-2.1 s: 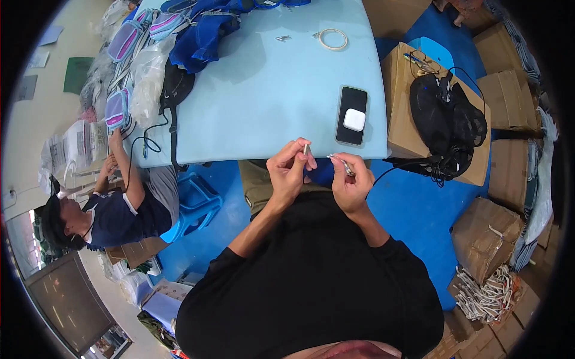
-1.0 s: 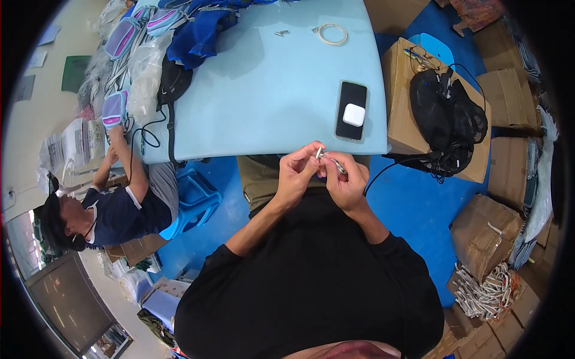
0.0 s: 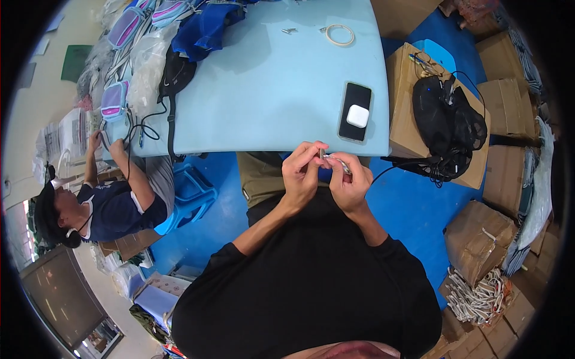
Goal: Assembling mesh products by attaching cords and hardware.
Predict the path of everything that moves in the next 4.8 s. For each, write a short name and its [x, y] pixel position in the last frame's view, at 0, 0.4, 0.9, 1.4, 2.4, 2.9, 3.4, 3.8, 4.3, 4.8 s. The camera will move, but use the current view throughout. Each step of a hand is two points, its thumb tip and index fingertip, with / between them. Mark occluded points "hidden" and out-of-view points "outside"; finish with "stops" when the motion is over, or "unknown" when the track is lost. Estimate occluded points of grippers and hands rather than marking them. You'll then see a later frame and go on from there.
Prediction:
small silver metal clip: [322, 153] [306, 142] [318, 162] [313, 157] hidden hidden hidden hidden hidden hidden
slim silver metal tool: [342, 165] [364, 156] [339, 173] [345, 162] hidden hidden [294, 129] [295, 133] [294, 134] [299, 127]
left hand: [320, 153]/[326, 144] [304, 142]/[314, 136] [314, 163]/[325, 157] [311, 157]/[322, 152] [283, 121]/[282, 110] [300, 84]/[301, 89] [302, 86]/[302, 95] [301, 90]/[301, 96] [297, 88]/[298, 97] [287, 82]/[296, 89]
right hand: [331, 156]/[333, 155] [354, 147]/[357, 146] [328, 163]/[328, 162] [333, 151]/[335, 154] [284, 126]/[283, 120] [283, 124]/[283, 122] [286, 127]/[287, 127] [287, 130]/[291, 131] [288, 130]/[289, 129] [287, 125]/[286, 120]

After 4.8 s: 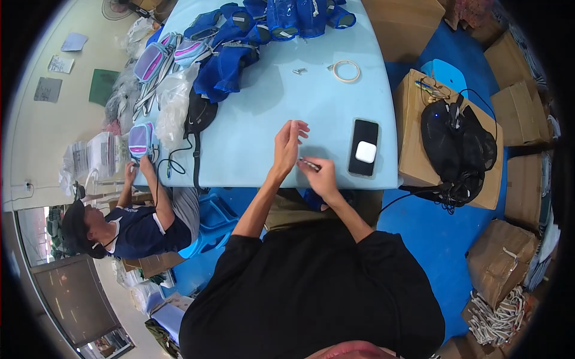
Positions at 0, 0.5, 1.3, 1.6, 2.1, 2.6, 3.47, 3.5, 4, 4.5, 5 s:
small silver metal clip: hidden [312, 173] [306, 188] [311, 196] [314, 208] [313, 219] [313, 223] [313, 223] [312, 225] [315, 218] [315, 218]
slim silver metal tool: [311, 164] [326, 178] [321, 194] [328, 201] [338, 211] [332, 222] [329, 224] [329, 224] [329, 226] [333, 221] [329, 216]
left hand: [297, 124]/[306, 129] [315, 178]/[321, 167] [309, 188]/[311, 178] [312, 198]/[315, 187] [319, 213]/[319, 202] [318, 222]/[317, 214] [318, 224]/[317, 218] [318, 224]/[316, 217] [316, 225]/[316, 217] [319, 223]/[317, 210] [321, 225]/[320, 207]
right hand: [300, 163]/[299, 158] [315, 174]/[308, 174] [325, 195]/[322, 188] [321, 199]/[319, 201] [325, 210]/[327, 210] [322, 221]/[325, 220] [319, 224]/[323, 220] [319, 224]/[323, 221] [320, 225]/[321, 222] [318, 218]/[315, 221] [318, 216]/[313, 218]

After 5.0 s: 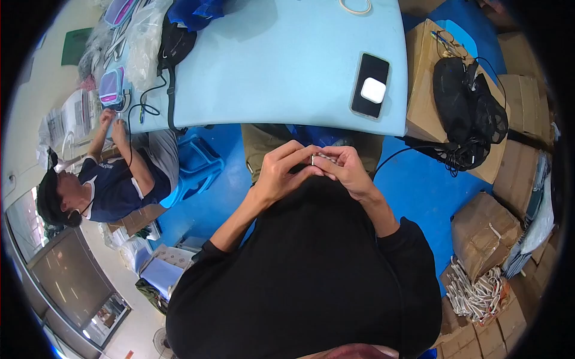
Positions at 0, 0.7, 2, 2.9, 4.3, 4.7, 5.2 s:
small silver metal clip: [313, 160] [321, 157] [314, 147] [311, 164] [303, 154] [303, 147] [306, 148]
slim silver metal tool: [329, 159] hidden [333, 155] [323, 170] [328, 149] [316, 152] [319, 147]
left hand: [319, 169]/[319, 148] [323, 165]/[322, 145] [312, 149]/[318, 140] [303, 163]/[313, 156] [300, 155]/[307, 145] [302, 150]/[305, 139] [305, 150]/[307, 139]
right hand: [315, 159]/[309, 159] [324, 154]/[311, 155] [319, 153]/[317, 151] [318, 168]/[317, 163] [313, 155]/[308, 150] [324, 144]/[311, 148] [323, 140]/[318, 141]

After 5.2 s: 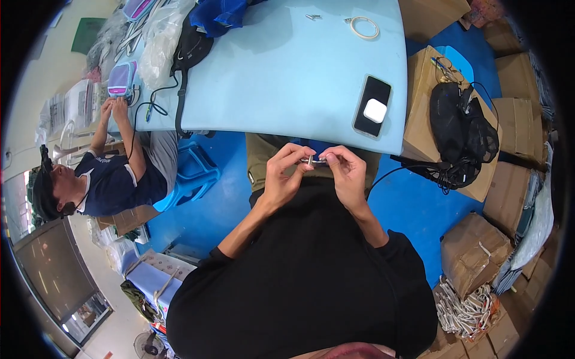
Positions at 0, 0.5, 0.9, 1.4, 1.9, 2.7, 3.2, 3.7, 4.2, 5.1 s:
small silver metal clip: [310, 161] [312, 160] [313, 162] [315, 164] [314, 164] [315, 165] [319, 165] [319, 173] [317, 181] [323, 174]
slim silver metal tool: [323, 161] [331, 163] [334, 165] [333, 168] [331, 169] hidden hidden hidden hidden hidden
left hand: [309, 163]/[312, 152] [306, 158]/[319, 150] [307, 159]/[320, 153] [309, 159]/[319, 153] [305, 161]/[318, 155] [307, 163]/[319, 156] [322, 172]/[320, 156] [320, 174]/[321, 165] [319, 182]/[319, 173] [326, 180]/[327, 163]
right hand: [327, 154]/[322, 154] [329, 160]/[331, 154] [329, 162]/[332, 158] [330, 163]/[333, 162] [326, 168]/[329, 164] [323, 164]/[328, 160] [326, 164]/[329, 159] [326, 172]/[331, 167] [323, 181]/[328, 177] [328, 174]/[337, 172]

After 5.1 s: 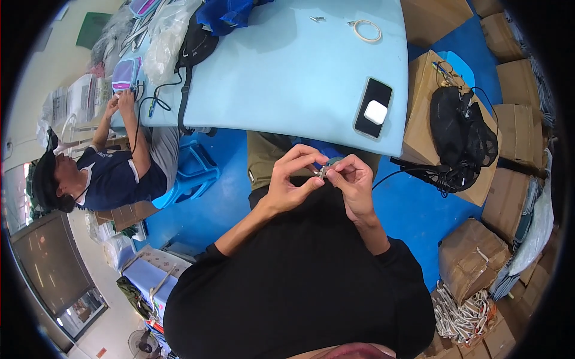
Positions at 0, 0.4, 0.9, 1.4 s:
left hand: [325, 178]/[326, 162] [327, 177]/[339, 159] [319, 176]/[333, 172] [319, 187]/[333, 182]

